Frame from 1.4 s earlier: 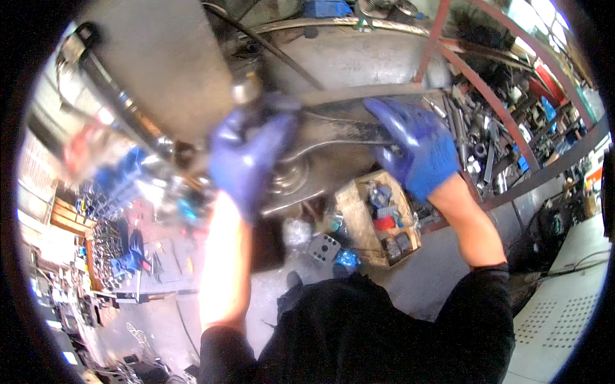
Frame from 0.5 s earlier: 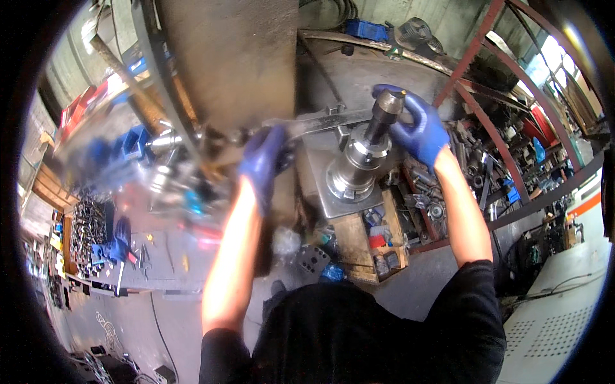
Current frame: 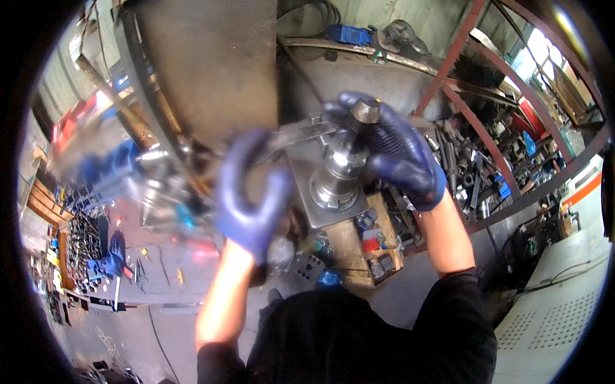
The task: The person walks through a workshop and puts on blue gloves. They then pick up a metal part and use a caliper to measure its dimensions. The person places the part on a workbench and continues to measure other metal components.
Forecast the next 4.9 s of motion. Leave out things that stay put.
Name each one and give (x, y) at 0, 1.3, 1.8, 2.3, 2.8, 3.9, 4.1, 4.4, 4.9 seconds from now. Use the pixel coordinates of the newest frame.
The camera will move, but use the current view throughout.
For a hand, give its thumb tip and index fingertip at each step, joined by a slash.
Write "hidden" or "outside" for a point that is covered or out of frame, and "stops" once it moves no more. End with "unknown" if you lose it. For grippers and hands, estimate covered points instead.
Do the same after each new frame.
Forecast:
cylindrical steel cutting tool with tapered tip: (361, 121) (281, 228) (175, 285) (158, 262) (132, 273) hidden hidden hidden hidden
left hand: (282, 170)/(259, 132) (298, 251)/(300, 250) (178, 284)/(186, 291) (162, 263)/(168, 270) (142, 275)/(143, 276) (86, 219)/(84, 209) (93, 200)/(91, 198) (87, 189)/(87, 192) (109, 267)/(115, 259)
right hand: (365, 162)/(343, 97) (349, 146)/(340, 103) (413, 124)/(401, 111) (426, 116)/(425, 105) (401, 129)/(397, 121) (411, 141)/(421, 137) (398, 144)/(413, 141) (388, 148)/(409, 145) (355, 131)/(387, 127)

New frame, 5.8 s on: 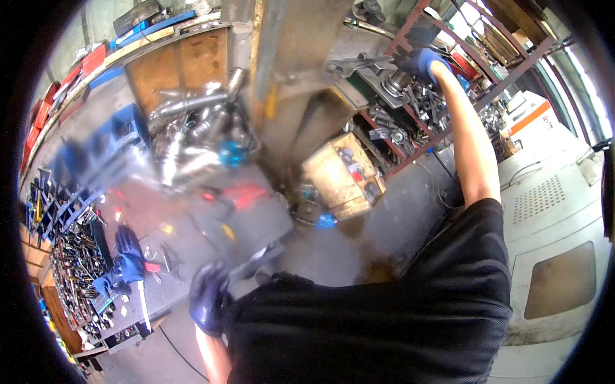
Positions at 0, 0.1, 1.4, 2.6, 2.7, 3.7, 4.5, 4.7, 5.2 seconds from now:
cylindrical steel cutting tool with tapered tip: hidden hidden (186, 297) (135, 281) (140, 284) (192, 244) stops
round steel collet nut: hidden hidden (192, 259) (142, 285) (143, 283) (163, 286) (215, 274) (220, 269) (182, 279)
left hand: (211, 278)/(210, 262) (211, 279)/(209, 263) (184, 294)/(193, 288) (154, 278)/(152, 277) (153, 277)/(154, 277) (164, 274)/(170, 269) (182, 258)/(178, 249) (185, 250)/(181, 238) (186, 275)/(192, 273)
right hand: (406, 65)/(406, 56) (404, 65)/(404, 57) (189, 267)/(188, 256) (144, 293)/(130, 273) (147, 293)/(132, 272) (192, 250)/(193, 228) (215, 284)/(219, 266) (219, 279)/(225, 261) (198, 271)/(204, 255)

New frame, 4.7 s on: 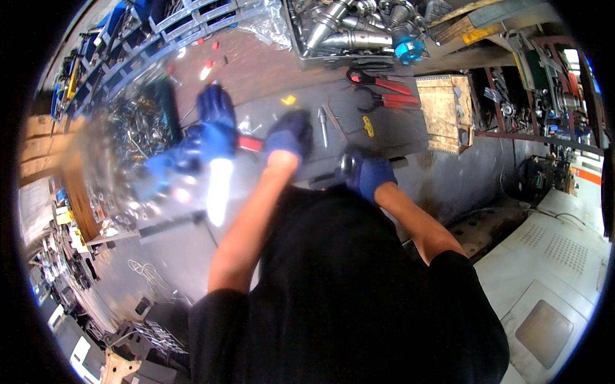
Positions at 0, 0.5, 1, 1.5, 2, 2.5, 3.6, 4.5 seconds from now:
cylindrical steel cutting tool with tapered tip: (323, 126) (323, 126) (338, 120) (250, 197) (204, 277) (156, 262) (148, 290) (155, 295)
round steel collet nut: (348, 164) (301, 164) (280, 166) (259, 168) (259, 168) (259, 168) hidden hidden
steel vernier caliper: (220, 188) (220, 188) (220, 188) (220, 188) (220, 188) (200, 196) (168, 222) (170, 230)
left hand: (309, 129)/(307, 114) (307, 160)/(310, 158) (273, 171)/(260, 158) (252, 193)/(254, 185) (200, 272)/(208, 259) (165, 261)/(169, 247) (155, 283)/(149, 268) (165, 288)/(160, 272)
right hand: (338, 173)/(349, 155) (320, 159)/(328, 141) (327, 126)/(339, 125) (266, 198)/(269, 188) (208, 199)/(208, 212) (215, 266)/(213, 259) (173, 261)/(166, 246) (178, 257)/(169, 237)

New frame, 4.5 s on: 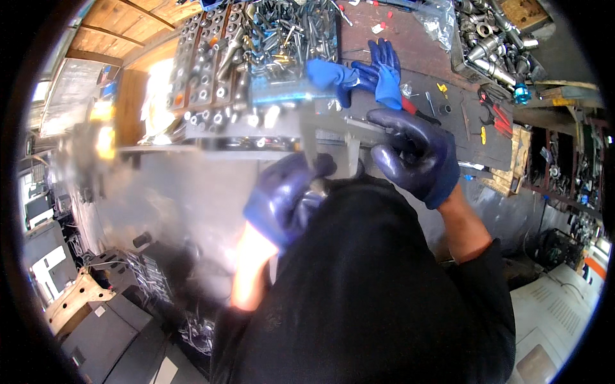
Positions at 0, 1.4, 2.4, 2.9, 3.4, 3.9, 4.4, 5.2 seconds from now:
cylindrical steel cutting tool with tapered tip: (318, 188) (314, 187) hidden hidden (329, 182) stops
steel vernier caliper: (352, 128) (347, 156) (357, 154) (355, 148) (356, 146) (360, 145) (360, 145) (348, 147)
left hand: (319, 189)/(327, 165) (295, 195)/(313, 174) (326, 197)/(333, 177) (330, 198)/(330, 180) (335, 204)/(323, 201) (344, 203)/(338, 204) (342, 202)/(338, 203) (329, 202)/(335, 184)
right hand: (378, 152)/(379, 126) (384, 174)/(397, 141) (384, 172)/(397, 145) (387, 169)/(396, 142) (376, 165)/(390, 147) (374, 161)/(391, 159) (375, 161)/(394, 161) (375, 170)/(391, 149)

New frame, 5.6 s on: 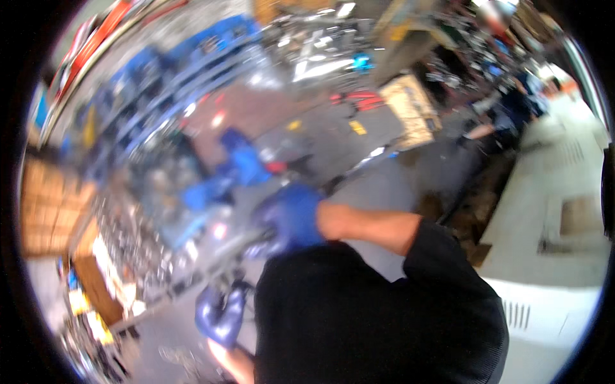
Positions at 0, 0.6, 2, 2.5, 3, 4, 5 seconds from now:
cylindrical steel cutting tool with tapered tip: (227, 283) (241, 262) hidden (228, 281) (222, 277) (251, 253) (199, 277)
steel vernier caliper: (235, 252) (258, 234) (259, 208) (273, 203) (242, 162) (244, 176) (244, 176)
left hand: (239, 291)/(228, 275) (243, 273)/(240, 264) (227, 252)/(226, 235) (241, 278)/(240, 273) (232, 282)/(234, 274) (241, 280)/(241, 254) (201, 281)/(197, 272)
right hand: (260, 251)/(263, 223) (274, 246)/(269, 220) (271, 233)/(264, 212) (281, 218)/(278, 208) (255, 179)/(249, 158) (245, 235)/(227, 238) (211, 272)/(196, 262)

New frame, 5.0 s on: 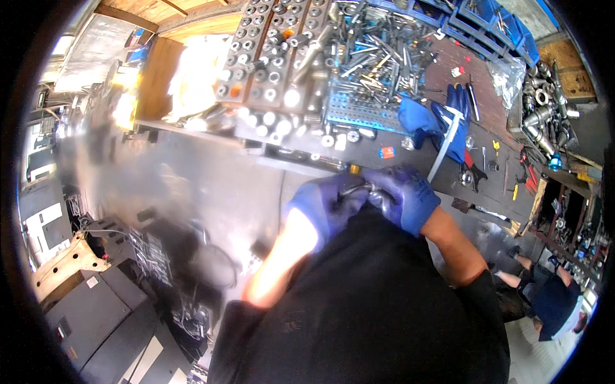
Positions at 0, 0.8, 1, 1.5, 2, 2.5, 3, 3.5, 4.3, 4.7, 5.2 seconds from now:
cylindrical steel cutting tool with tapered tip: (356, 189) (340, 176) (339, 172) (339, 157) (351, 160) (346, 166) (354, 162) (355, 163) (357, 166) (366, 171) (367, 170)
steel vernier caliper: (446, 142) (446, 142) (446, 142) (446, 142) (446, 142) (449, 136) (473, 161) (438, 154) (415, 136) (407, 154) (410, 154)
left hand: (360, 197)/(360, 184) (341, 185)/(346, 173) (338, 177)/(342, 166) (311, 140)/(322, 139) (319, 151)/(326, 147) (337, 186)/(344, 168) (343, 181)/(351, 156) (360, 168)/(367, 153) (355, 178)/(359, 147) (364, 176)/(372, 152) (363, 179)/(372, 151)
right hand: (373, 196)/(366, 173) (355, 194)/(357, 175) (351, 192)/(350, 172) (355, 180)/(351, 147) (361, 183)/(359, 150) (435, 163)/(447, 158) (453, 173)/(460, 164) (437, 171)/(459, 137) (424, 167)/(438, 132) (411, 183)/(429, 143) (415, 186)/(433, 146)

